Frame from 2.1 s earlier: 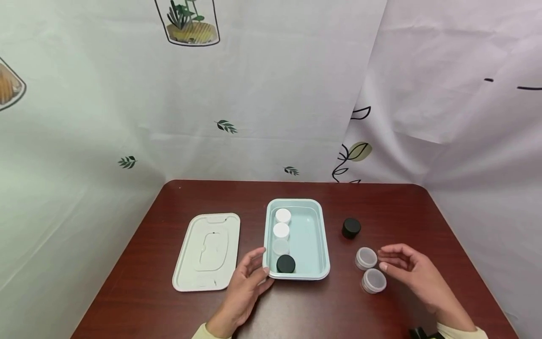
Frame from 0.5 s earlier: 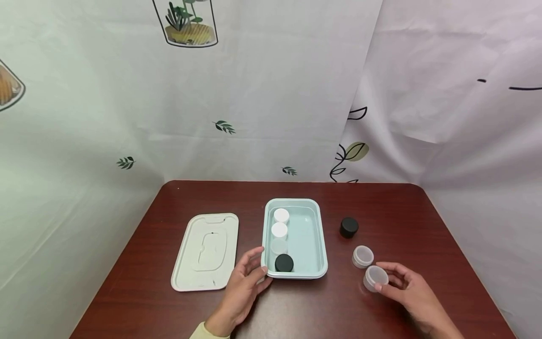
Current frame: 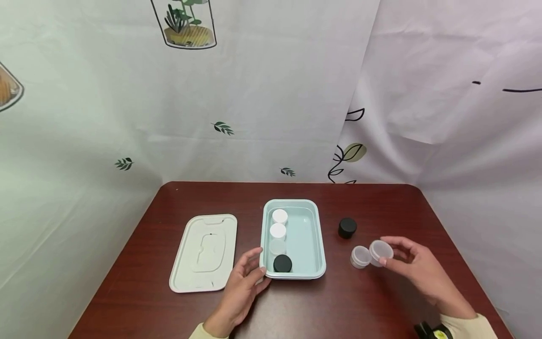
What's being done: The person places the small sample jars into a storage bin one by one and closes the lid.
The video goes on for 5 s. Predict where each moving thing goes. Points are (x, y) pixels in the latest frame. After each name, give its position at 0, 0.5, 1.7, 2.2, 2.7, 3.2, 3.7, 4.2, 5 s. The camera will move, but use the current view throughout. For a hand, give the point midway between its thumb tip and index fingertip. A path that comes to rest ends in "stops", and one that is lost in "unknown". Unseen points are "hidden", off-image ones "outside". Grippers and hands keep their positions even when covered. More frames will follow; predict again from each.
clear plastic sample jar: (380, 252) (341, 224) (293, 213) (291, 217) stops
right hand: (379, 251) (338, 224) (290, 213) (288, 218) (288, 222) (289, 220) (295, 211) (336, 203) (370, 241)

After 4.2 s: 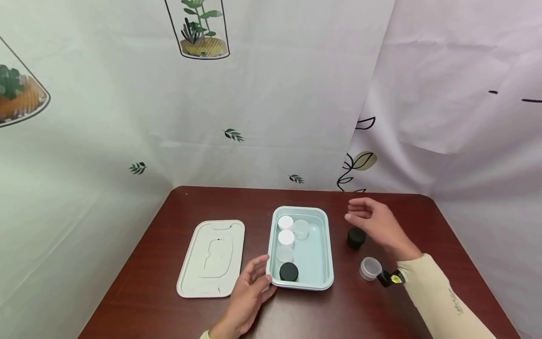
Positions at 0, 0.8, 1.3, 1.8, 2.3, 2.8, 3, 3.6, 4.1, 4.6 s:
clear plastic sample jar: (370, 268) (370, 268) (370, 269) (368, 258) (340, 234) (319, 228) (312, 227) (302, 230) (301, 232) (301, 236)
right hand: (345, 211) (380, 251) (370, 269) (368, 257) (341, 233) (318, 228) (311, 227) (300, 229) (299, 232) (300, 236)

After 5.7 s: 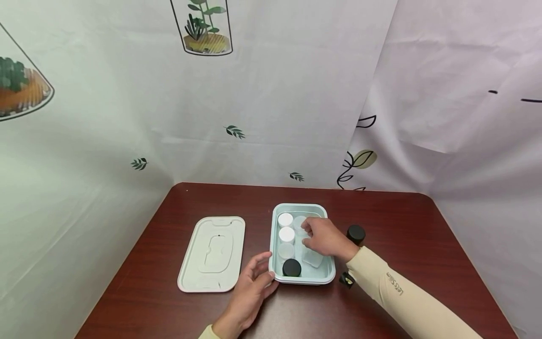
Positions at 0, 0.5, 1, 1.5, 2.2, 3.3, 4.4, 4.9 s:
black sample jar: (356, 234) (356, 234) (356, 234) (356, 234) (356, 234) (357, 235) (344, 218) (324, 219)
right hand: (301, 238) (300, 236) (312, 220) (333, 217) (360, 222) (355, 236) (343, 218) (322, 219)

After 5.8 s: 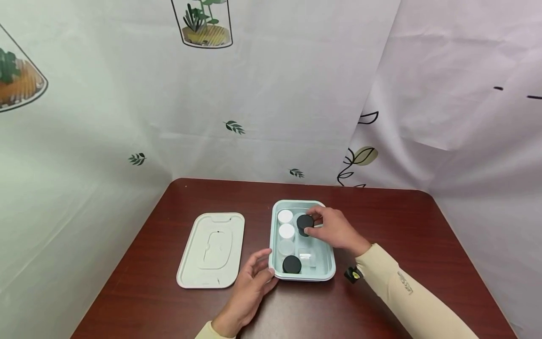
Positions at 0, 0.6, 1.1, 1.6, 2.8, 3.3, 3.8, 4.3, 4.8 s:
black sample jar: (305, 225) (304, 229) (303, 233) stops
right hand: (303, 225) (301, 231) (302, 235) (303, 238) (308, 239) (303, 253) (304, 259) stops

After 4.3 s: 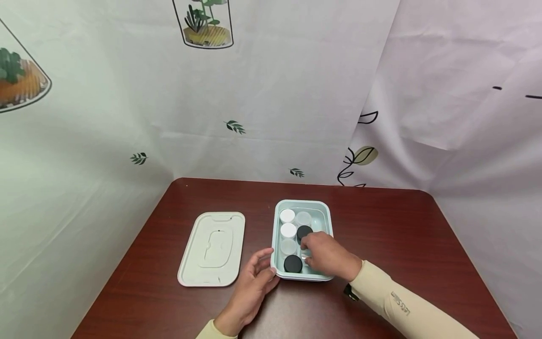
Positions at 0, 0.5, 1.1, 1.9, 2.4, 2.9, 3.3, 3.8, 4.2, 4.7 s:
clear plastic sample jar: (307, 257) (307, 256) (307, 253) (308, 250) (307, 249) (307, 250) (307, 250) (315, 247) (317, 247) (318, 253)
right hand: (303, 259) (303, 259) (302, 258) (303, 256) (299, 256) (300, 257) (298, 257) (302, 248) (303, 242) (298, 241)

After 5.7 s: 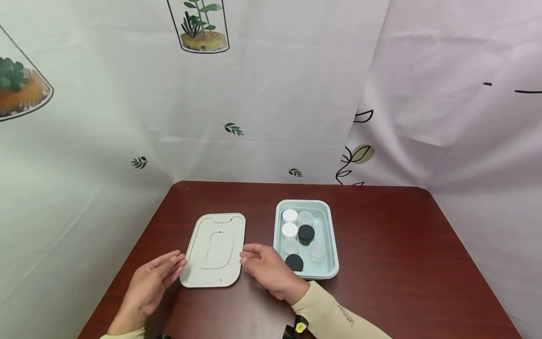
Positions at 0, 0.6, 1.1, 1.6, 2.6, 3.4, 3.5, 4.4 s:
white plastic bin lid: (214, 250) (214, 249) (214, 252) (212, 245) (286, 225) (312, 190) (313, 189) (305, 230)
left hand: (173, 257) (172, 266) (177, 270) (174, 264) (246, 237) (272, 198) (270, 197) (270, 219)
right hand: (237, 257) (237, 265) (231, 271) (231, 262) (316, 208) (345, 191) (347, 192) (324, 227)

